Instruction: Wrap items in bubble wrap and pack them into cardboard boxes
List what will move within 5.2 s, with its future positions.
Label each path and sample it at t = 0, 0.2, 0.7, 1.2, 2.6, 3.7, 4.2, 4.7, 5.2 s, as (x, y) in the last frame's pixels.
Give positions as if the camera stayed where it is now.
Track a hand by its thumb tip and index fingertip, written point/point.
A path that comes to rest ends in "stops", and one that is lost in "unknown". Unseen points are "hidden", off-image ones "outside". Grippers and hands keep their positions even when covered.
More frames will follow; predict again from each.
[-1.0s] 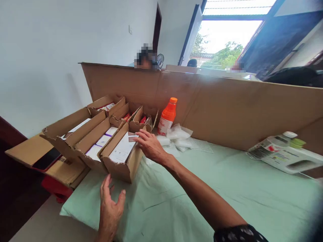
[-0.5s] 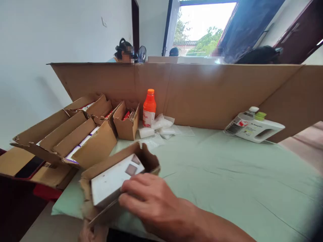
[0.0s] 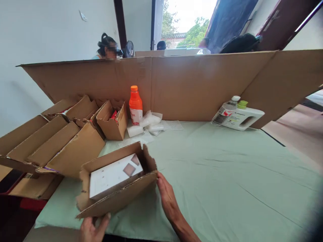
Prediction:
cardboard box with white carton: (118, 182) (181, 160) (182, 152) (183, 146) (161, 137) stops
long bubble wrap strip: (151, 120) (151, 120) (151, 120) (151, 120) (160, 193) (156, 191) (152, 201) (154, 190) (154, 190)
left hand: (108, 211)/(105, 206) (150, 183)/(146, 167) (140, 144)/(143, 138) (147, 154)/(155, 146) (151, 196)/(151, 191) (133, 163)/(135, 152) (145, 172)/(146, 165) (138, 152)/(133, 142) (142, 163)/(141, 153)
right hand: (159, 178)/(152, 170) (201, 178)/(194, 169) unknown

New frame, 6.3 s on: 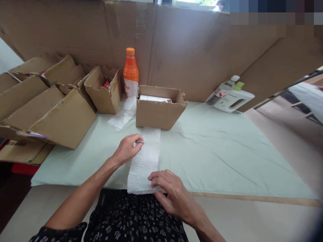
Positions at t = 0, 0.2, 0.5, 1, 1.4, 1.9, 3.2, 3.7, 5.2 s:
long bubble wrap strip: (144, 162) (146, 160) (147, 159) (148, 154) (149, 152) (148, 151) (147, 170) (162, 142) hidden
left hand: (140, 144)/(142, 144) (144, 145)/(148, 143) (131, 170)/(144, 156) (137, 165)/(140, 151) (140, 170)/(144, 157) (141, 166)/(144, 156) (147, 175)/(145, 155) (147, 154)/(148, 140) (143, 145)/(145, 143)
right hand: (157, 187)/(152, 189) (155, 190)/(150, 191) (153, 182)/(151, 182) (154, 182)/(148, 176) (155, 164)/(152, 166) (153, 166)/(148, 163) (150, 166)/(150, 163) (170, 132)/(168, 128) unknown

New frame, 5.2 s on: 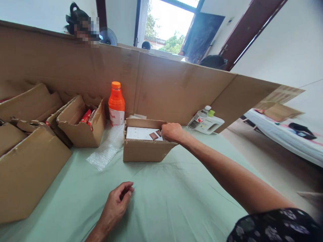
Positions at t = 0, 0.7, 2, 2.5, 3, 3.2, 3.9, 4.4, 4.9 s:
cardboard box with white carton: (147, 141) (153, 141) (241, 156) (237, 142) (233, 145) stops
short bubble wrap sheet: (102, 156) (102, 156) (102, 156) (102, 156) (102, 156) (102, 156) (102, 156) (117, 156) (143, 191)
left hand: (131, 190)/(132, 184) (140, 155)/(133, 143) (199, 177)/(197, 166) unknown

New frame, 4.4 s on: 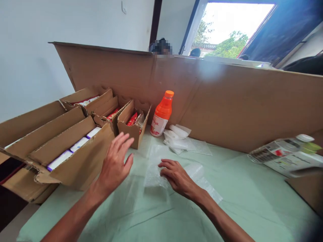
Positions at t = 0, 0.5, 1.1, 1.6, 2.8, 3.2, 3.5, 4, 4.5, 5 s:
cardboard box with red packets: (133, 124) (137, 127) (142, 171) (169, 163) (177, 161) stops
long bubble wrap strip: (202, 180) (202, 180) (202, 180) (202, 180) outside outside outside outside (161, 227) (167, 235)
short bubble wrap sheet: (156, 168) (185, 227) (220, 236) stops
left hand: (132, 153)/(136, 140) (144, 135)/(144, 136) (108, 216)/(93, 191) (151, 173)/(144, 161) outside outside outside outside outside/(137, 240) outside
right hand: (165, 174)/(160, 177) outside (195, 204)/(188, 180) (185, 194)/(186, 177) (210, 230)/(198, 216) outside/(169, 222) (204, 202)/(197, 200) (177, 220)/(173, 199) outside/(170, 236) outside

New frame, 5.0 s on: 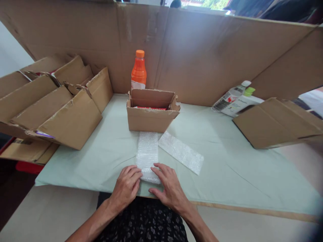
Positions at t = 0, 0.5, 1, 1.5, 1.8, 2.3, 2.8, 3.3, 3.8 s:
cardboard box with red packets: (151, 111) (151, 111) (151, 111) (151, 111) (151, 111) (153, 107) (153, 110) (151, 104) (138, 111)
long bubble wrap strip: (148, 158) (147, 158) (146, 159) (144, 171) (147, 167) (181, 88) (148, 108) stops
left hand: (136, 180)/(143, 178) (139, 174)/(141, 167) (138, 166)/(137, 158) (144, 174)/(145, 169) (146, 176)/(150, 171) (137, 116)/(143, 109) (137, 122)/(143, 120) (131, 121)/(132, 110) (129, 123)/(123, 116)
right hand: (152, 182)/(151, 169) (153, 179)/(148, 172) (152, 173)/(147, 166) (149, 174)/(151, 156) (151, 167)/(151, 165) (190, 98)/(191, 92) (155, 110)/(153, 114) (164, 104)/(156, 103) (158, 124)/(158, 114)

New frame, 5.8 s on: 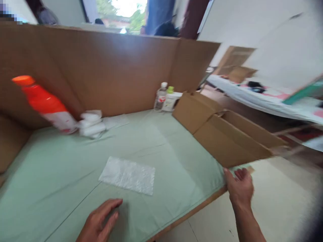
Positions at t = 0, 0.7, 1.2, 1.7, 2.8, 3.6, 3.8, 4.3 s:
cardboard box with purple-white packs: outside outside outside outside (91, 178) (84, 150) stops
short bubble wrap sheet: (128, 175) (107, 153) (51, 142) (51, 142) (133, 150) (144, 152) (144, 153) (89, 210)
left hand: (115, 216)/(122, 205) (87, 162)/(92, 155) outside outside (54, 214)/(52, 205) (67, 180)/(62, 172) (63, 204)/(58, 192) (64, 231)/(68, 210)
right hand: (221, 167)/(235, 165) (116, 148)/(117, 147) (8, 167)/outside outside (134, 145)/(140, 146) (123, 157)/(119, 146) (137, 158)/(135, 155) (92, 226)/(88, 218)

